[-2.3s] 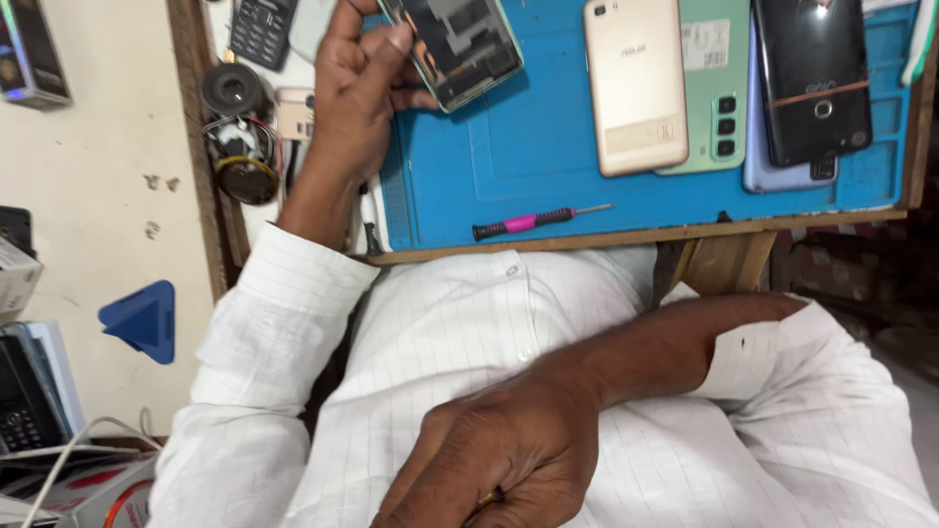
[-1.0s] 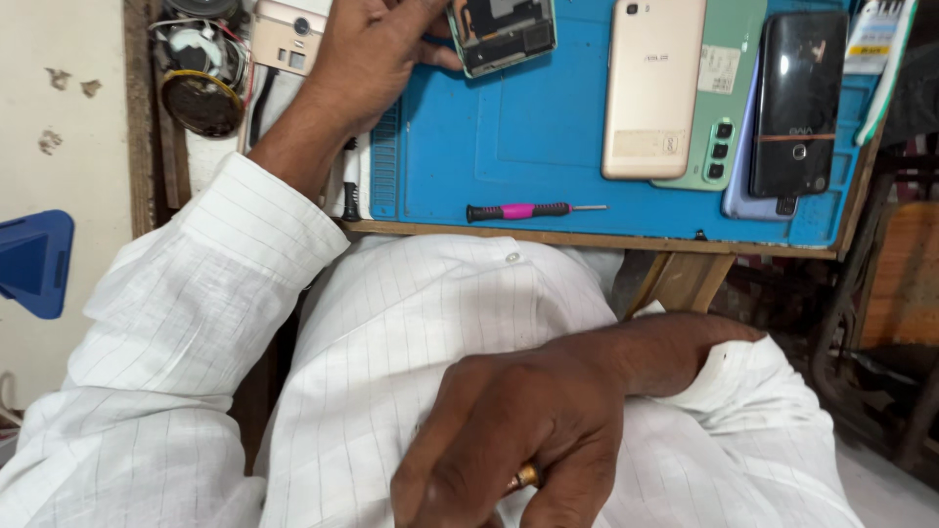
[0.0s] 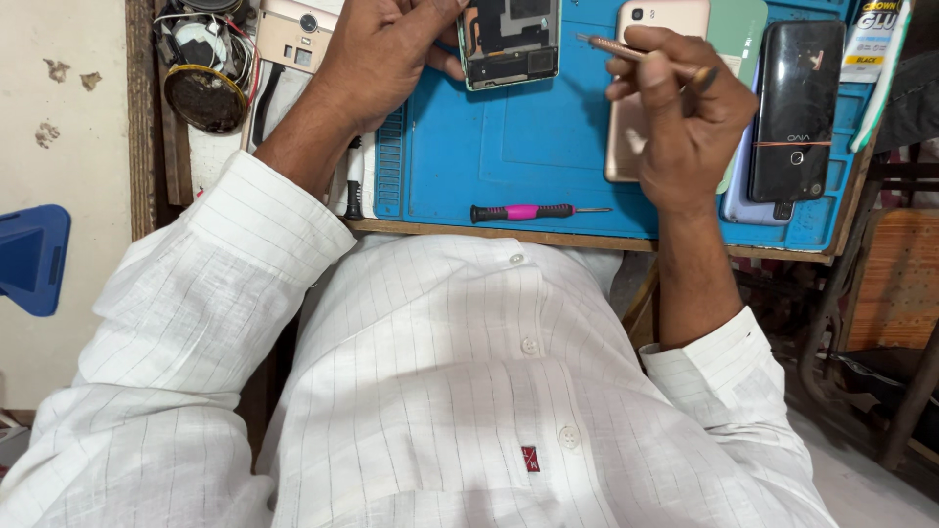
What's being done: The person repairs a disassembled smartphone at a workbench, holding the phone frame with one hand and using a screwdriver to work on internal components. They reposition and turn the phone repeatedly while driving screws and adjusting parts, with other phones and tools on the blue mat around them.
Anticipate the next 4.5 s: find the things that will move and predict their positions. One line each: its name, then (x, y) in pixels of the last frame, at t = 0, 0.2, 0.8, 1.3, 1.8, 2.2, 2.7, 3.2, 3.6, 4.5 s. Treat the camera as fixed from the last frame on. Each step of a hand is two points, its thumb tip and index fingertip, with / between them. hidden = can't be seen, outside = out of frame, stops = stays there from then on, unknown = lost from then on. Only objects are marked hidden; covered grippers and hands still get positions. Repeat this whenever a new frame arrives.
copper-colored precision screwdriver: (646, 59) (604, 76) (587, 90) (585, 94) (634, 67) (571, 111) (544, 107) (545, 63) (551, 57) (631, 10)
right hand: (657, 61)/(631, 45) (601, 85)/(599, 53) (577, 102)/(573, 69) (580, 104)/(574, 81) (622, 75)/(614, 53) (563, 118)/(550, 94) (538, 122)/(525, 96) (514, 71)/(520, 61) (513, 61)/(521, 49) (586, 37)/(593, 18)

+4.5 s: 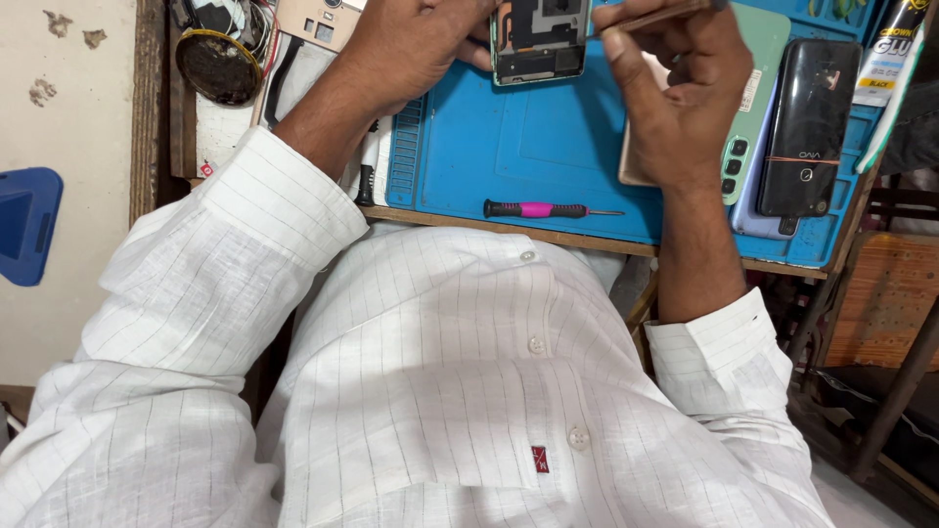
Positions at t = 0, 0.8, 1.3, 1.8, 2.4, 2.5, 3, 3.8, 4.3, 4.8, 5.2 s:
opened smartphone with green frame: (540, 25) (528, 37) (518, 36) (515, 41) stops
copper-colored precision screwdriver: (657, 16) (631, 52) (584, 72) (577, 89) (576, 89) hidden hidden hidden hidden hidden hidden
left hand: outside/(503, 10) (500, 4)/(499, 15) outside/(492, 13) (507, 16)/(499, 8) (506, 25)/(496, 15) (503, 12)/(493, 12) (496, 2)/(495, 10) outside/(500, 4) (495, 2)/(491, 19) outside/(495, 12) outside/(494, 12)
right hand: (610, 39)/(619, 21) (612, 48)/(598, 35) (578, 43)/(581, 24) (548, 61)/(559, 55) (549, 61)/(559, 56) (548, 59)/(560, 56) (543, 67)/(556, 64) (548, 63)/(556, 61) (558, 55)/(565, 59) (554, 57)/(563, 59) (558, 64)/(561, 64)

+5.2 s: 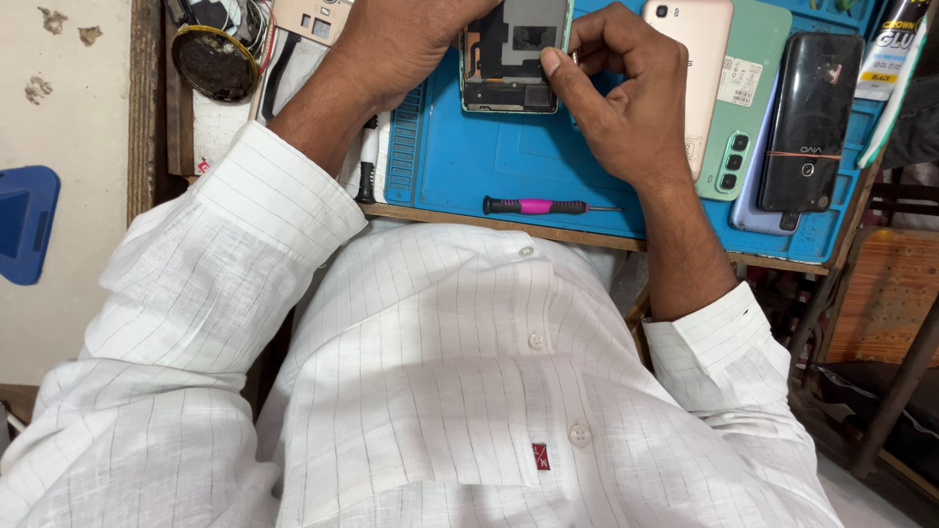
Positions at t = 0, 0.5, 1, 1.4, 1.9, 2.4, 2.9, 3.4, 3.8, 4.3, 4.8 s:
opened smartphone with green frame: (514, 41) (545, 47) (531, 78) (532, 73) (530, 69) (532, 61) (533, 61) (531, 62) (539, 68) (529, 69) (528, 67)
copper-colored precision screwdriver: hidden (629, 38) (641, 47) (684, 33) (610, 86) (601, 89) (601, 68) (599, 67) (621, 42) (599, 45) (591, 40)
left hand: outside/(493, 7) (514, 19)/(505, 15) (497, 135)/(476, 42) (501, 134)/(477, 34) (504, 125)/(486, 6) (506, 124)/outside (504, 122)/outside (504, 123)/outside (508, 132)/outside (503, 116)/outside (505, 118)/outside
right hand: (557, 59)/(561, 59) (595, 25)/(586, 25) (610, 55)/(606, 45) (684, 43)/(661, 39) (590, 88)/(587, 78) (588, 89)/(583, 81) (591, 71)/(582, 45) (581, 70)/(574, 43) (609, 52)/(604, 14) (585, 54)/(581, 18) (574, 48)/(570, 12)

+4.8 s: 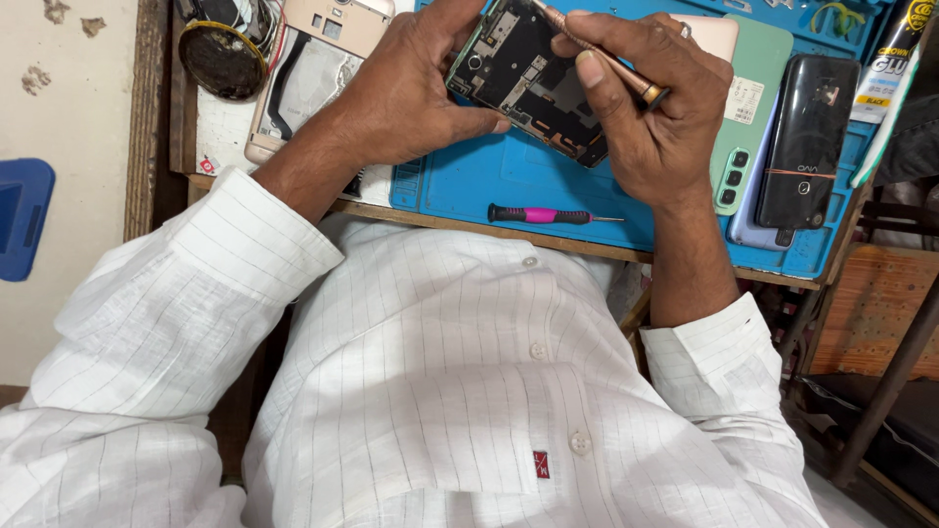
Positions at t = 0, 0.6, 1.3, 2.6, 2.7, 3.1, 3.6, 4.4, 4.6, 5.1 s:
opened smartphone with green frame: (533, 76) (544, 78) (531, 63) (551, 61) (551, 62) (555, 65) (545, 78) (539, 81) stops
copper-colored precision screwdriver: (599, 53) (708, 117) (531, 145) (775, 72) (762, 59) (681, 72) (663, 72) (636, 58) (698, 53) (621, 63)
left hand: (507, 125)/(516, 5) (501, 125)/outside (477, 6)/(500, 35) (469, 8)/(488, 37) (470, 9)/(488, 35) outside outside/(508, 9) outside/(494, 23) outside/(494, 13) outside/(500, 8)
right hand: (582, 60)/(579, 24) (678, 108)/(678, 102) (513, 151)/(504, 126) (752, 56)/(717, 35) (737, 38)/(715, 18) (639, 73)/(641, 60) (620, 77)/(622, 60) (620, 75)/(610, 38) (676, 58)/(657, 11) (598, 77)/(597, 24)

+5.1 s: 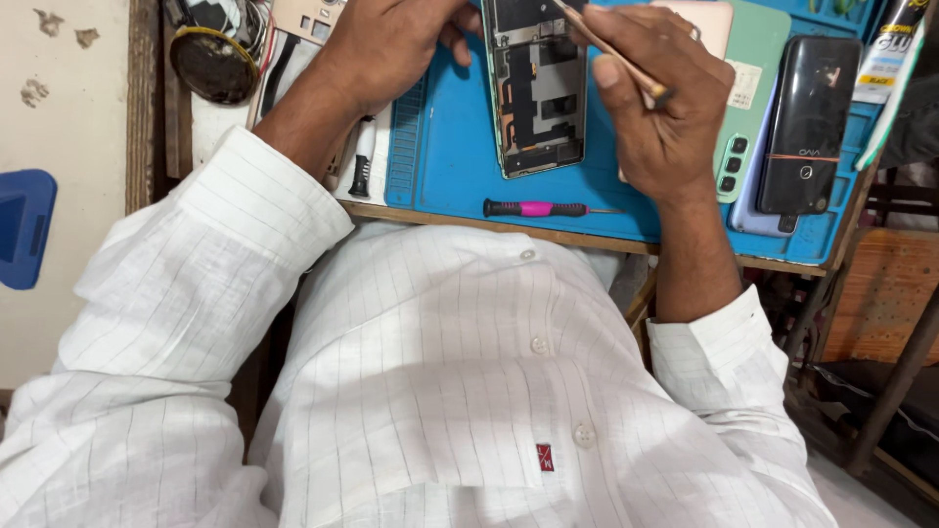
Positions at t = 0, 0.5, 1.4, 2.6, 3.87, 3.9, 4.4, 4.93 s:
copper-colored precision screwdriver: (613, 51) (593, 54) (651, 38) (669, 34) (694, 23) (694, 22) (698, 24) (702, 27)
left hand: outside/(493, 0) outside/(487, 10) outside/(488, 18) outside/(485, 21) outside/(488, 19) outside/(489, 16) outside/(485, 32) (475, 5)/(482, 36)
right hand: (590, 67)/(588, 13) (564, 49)/(560, 8) (622, 29)/outside (645, 30)/(639, 14) (652, 19)/(638, 21) (652, 17)/(643, 22) (606, 7)/(592, 22) outside/(677, 12)

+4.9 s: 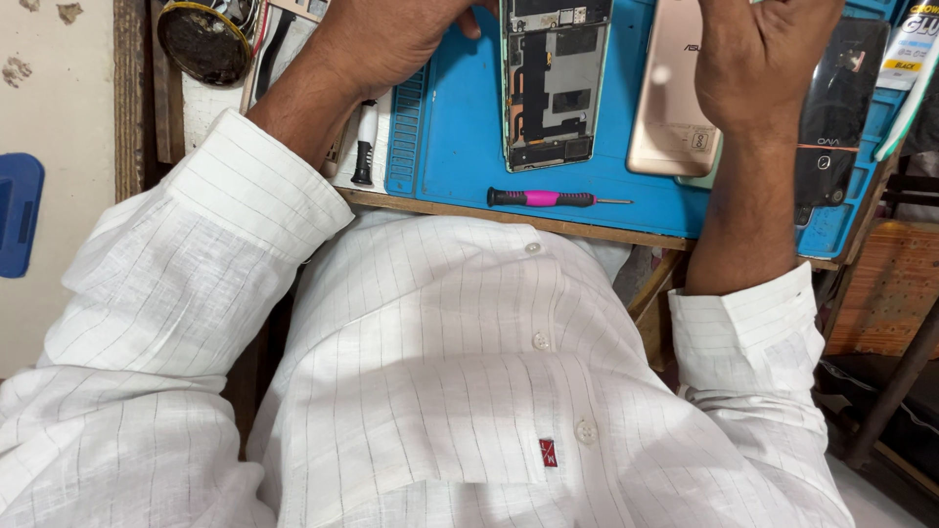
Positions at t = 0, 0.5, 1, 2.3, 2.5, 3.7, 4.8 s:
opened smartphone with green frame: (555, 65) (532, 59) (529, 58) (519, 20) (553, 61) hidden (534, 48)
copper-colored precision screwdriver: (719, 7) (723, 9) (645, 154) (498, 84) (536, 198) (585, 189) hidden
left hand: outside/(487, 15) outside/(463, 29) outside/(465, 30) outside/(477, 4) outside/(484, 18) unknown
right hand: outside (677, 2)/(665, 17) (633, 144)/(619, 142) (513, 66)/(504, 23) (518, 168)/(521, 142) (573, 191)/(566, 176) unknown

